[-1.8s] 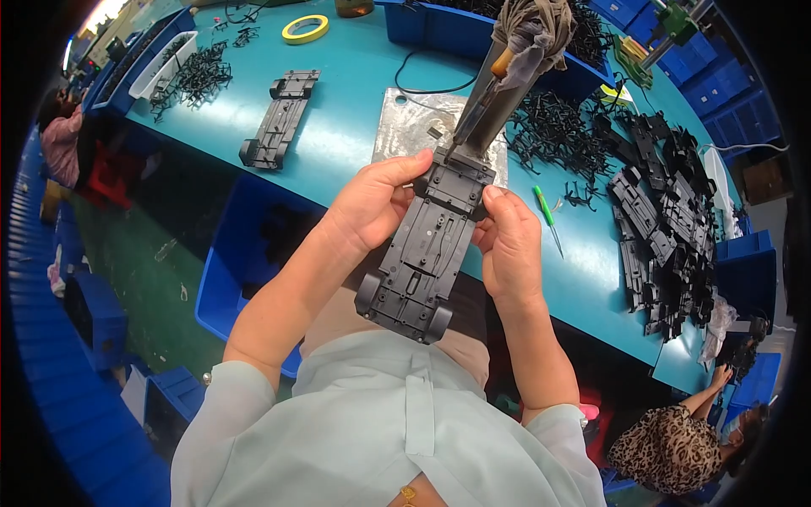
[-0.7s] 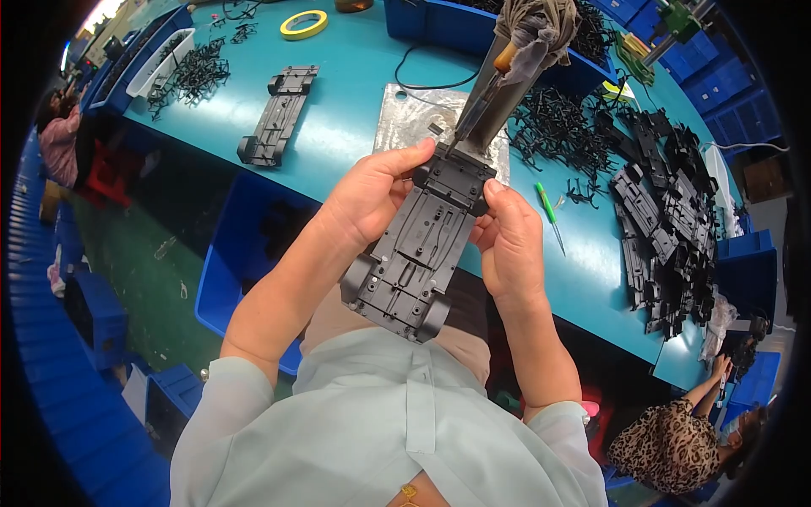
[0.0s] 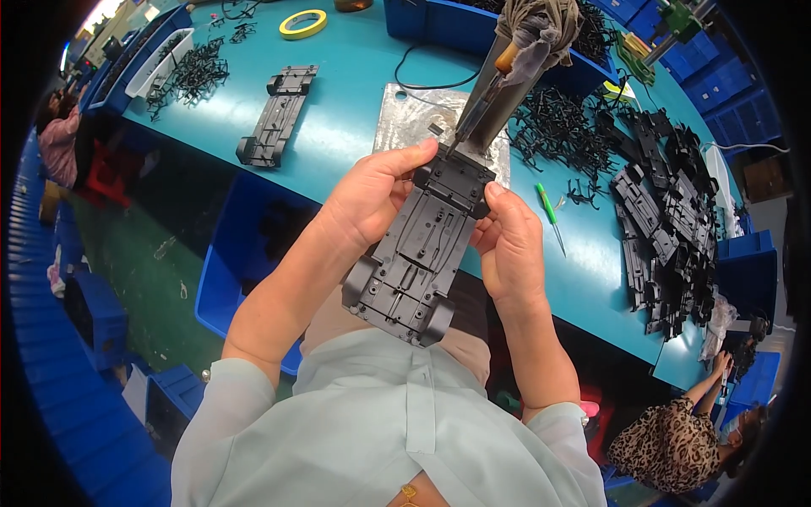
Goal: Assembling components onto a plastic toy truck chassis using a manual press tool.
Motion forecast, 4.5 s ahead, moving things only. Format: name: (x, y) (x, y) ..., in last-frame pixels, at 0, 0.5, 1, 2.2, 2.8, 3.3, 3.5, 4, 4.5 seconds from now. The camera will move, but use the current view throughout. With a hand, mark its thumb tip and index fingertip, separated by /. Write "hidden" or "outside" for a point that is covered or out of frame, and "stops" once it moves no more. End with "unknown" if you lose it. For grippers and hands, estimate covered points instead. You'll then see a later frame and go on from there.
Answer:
black plastic toy truck chassis: (421, 247) (412, 245) (406, 239) (402, 237) (398, 235) (399, 234) (399, 235) (402, 241) (396, 282)
left hand: (430, 142)/(442, 156) (400, 151)/(420, 161) (388, 143)/(411, 152) (389, 139)/(406, 152) (388, 135)/(408, 151) (388, 134)/(407, 151) (389, 134)/(408, 151) (391, 145)/(409, 158) (391, 217)/(398, 220)
right hand: (495, 183)/(481, 196) (479, 184)/(460, 187) (472, 171)/(450, 181) (471, 168)/(446, 171) (469, 160)/(451, 176) (470, 159)/(453, 179) (470, 158)/(453, 179) (470, 169)/(450, 184) (440, 235)/(432, 234)

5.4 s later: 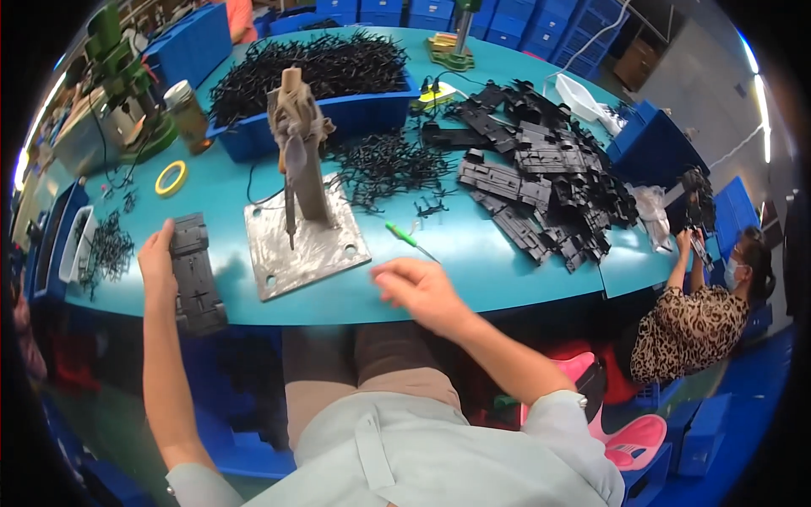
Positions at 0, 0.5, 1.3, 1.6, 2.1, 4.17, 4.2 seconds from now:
black plastic toy truck chassis: (195, 274) (175, 260) stops
black plastic toy truck chassis: (504, 181) (505, 184) (455, 252) (399, 317) (325, 333) (298, 335) (300, 336)
left hand: (169, 223)/(175, 227) (161, 219)/(163, 228) (325, 303)/(330, 279) (327, 326)/(353, 309) (337, 358)/(340, 339) (300, 356)/(313, 350) (301, 357)/(313, 351)
right hand: (383, 278)/(375, 274) (522, 199)/(520, 196) (494, 227)/(484, 226) (430, 280)/(424, 283) (366, 322)/(362, 323) (356, 357)/(333, 360) (354, 359)/(330, 361)

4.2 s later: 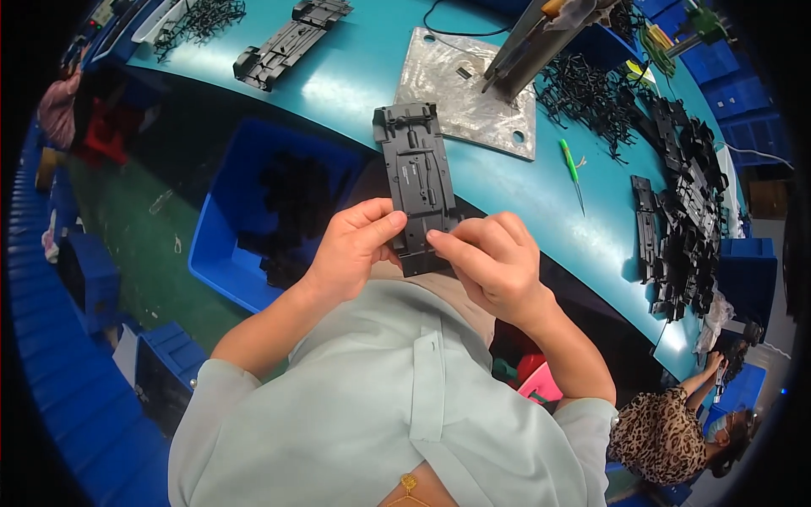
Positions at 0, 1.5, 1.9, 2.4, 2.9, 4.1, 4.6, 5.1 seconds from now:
black plastic toy truck chassis: (418, 188) (397, 187) (436, 193) (503, 193) (499, 176) (505, 117) stops
left hand: (399, 211)/(416, 212) (384, 236)/(387, 226) (397, 245)/(401, 220) (427, 198)/(446, 168) (425, 158)/(440, 175) (436, 80)/(451, 99) stops
right hand: (460, 248)/(443, 237) (419, 239)/(418, 245) (410, 250)/(416, 242) (497, 215)/(478, 211) (501, 191)/(475, 197) (512, 127)/(479, 117) stops

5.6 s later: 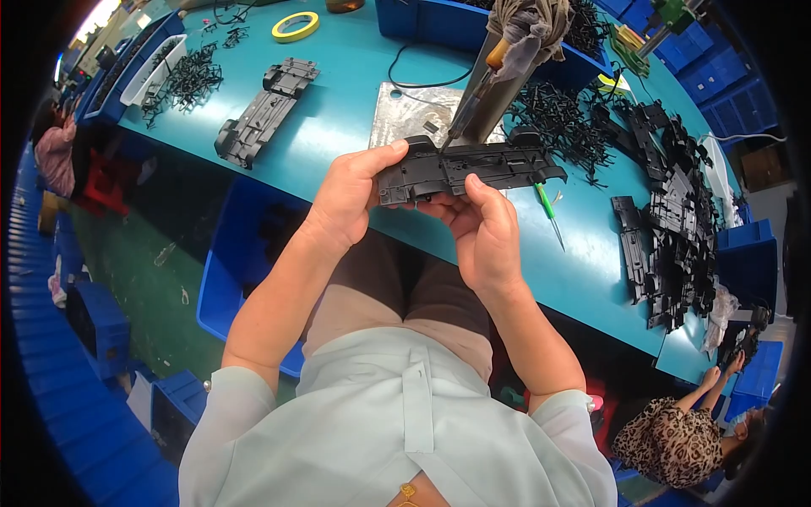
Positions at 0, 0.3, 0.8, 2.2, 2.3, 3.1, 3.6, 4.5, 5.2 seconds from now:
black plastic toy truck chassis: (468, 167) (468, 168) (464, 170) (455, 158) (454, 158) (455, 158) (457, 159) (460, 150) (459, 149)
left hand: (401, 141)/(418, 157) (400, 141)/(417, 156) (396, 141)/(414, 153) (392, 124)/(409, 140) (393, 124)/(409, 140) (395, 122)/(408, 140) (397, 129)/(409, 143) (402, 121)/(411, 139) (401, 122)/(410, 141)
right hand: (475, 175)/(440, 179) (475, 175)/(442, 177) (472, 178)/(442, 179) (464, 165)/(439, 164) (464, 165)/(439, 164) (466, 163)/(440, 162) (469, 167)/(444, 172) (471, 156)/(441, 166) (469, 155)/(443, 166)

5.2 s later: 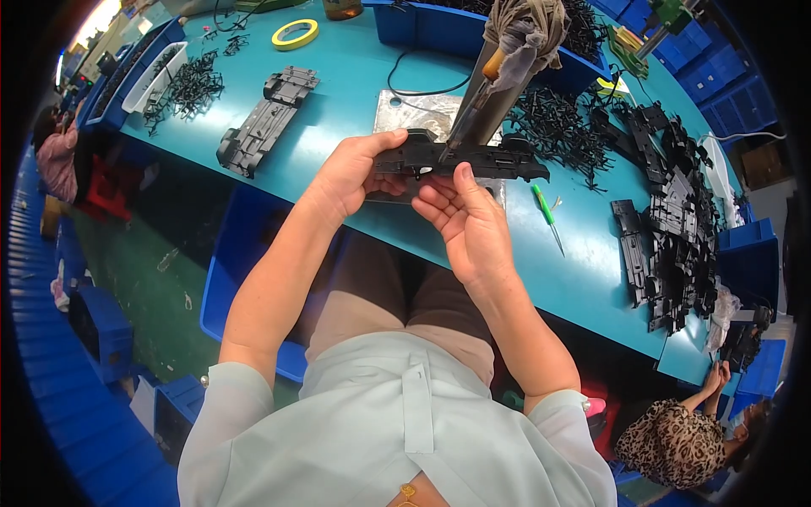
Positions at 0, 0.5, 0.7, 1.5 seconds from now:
black plastic toy truck chassis: (459, 157) (459, 156) (459, 157) (453, 178)
left hand: (401, 130)/(409, 149) (402, 129)/(409, 149) (402, 130)/(409, 149) (398, 150)/(407, 169)
right hand: (468, 164)/(442, 174) (468, 161)/(442, 174) (467, 163)/(444, 174) (465, 184)/(439, 194)

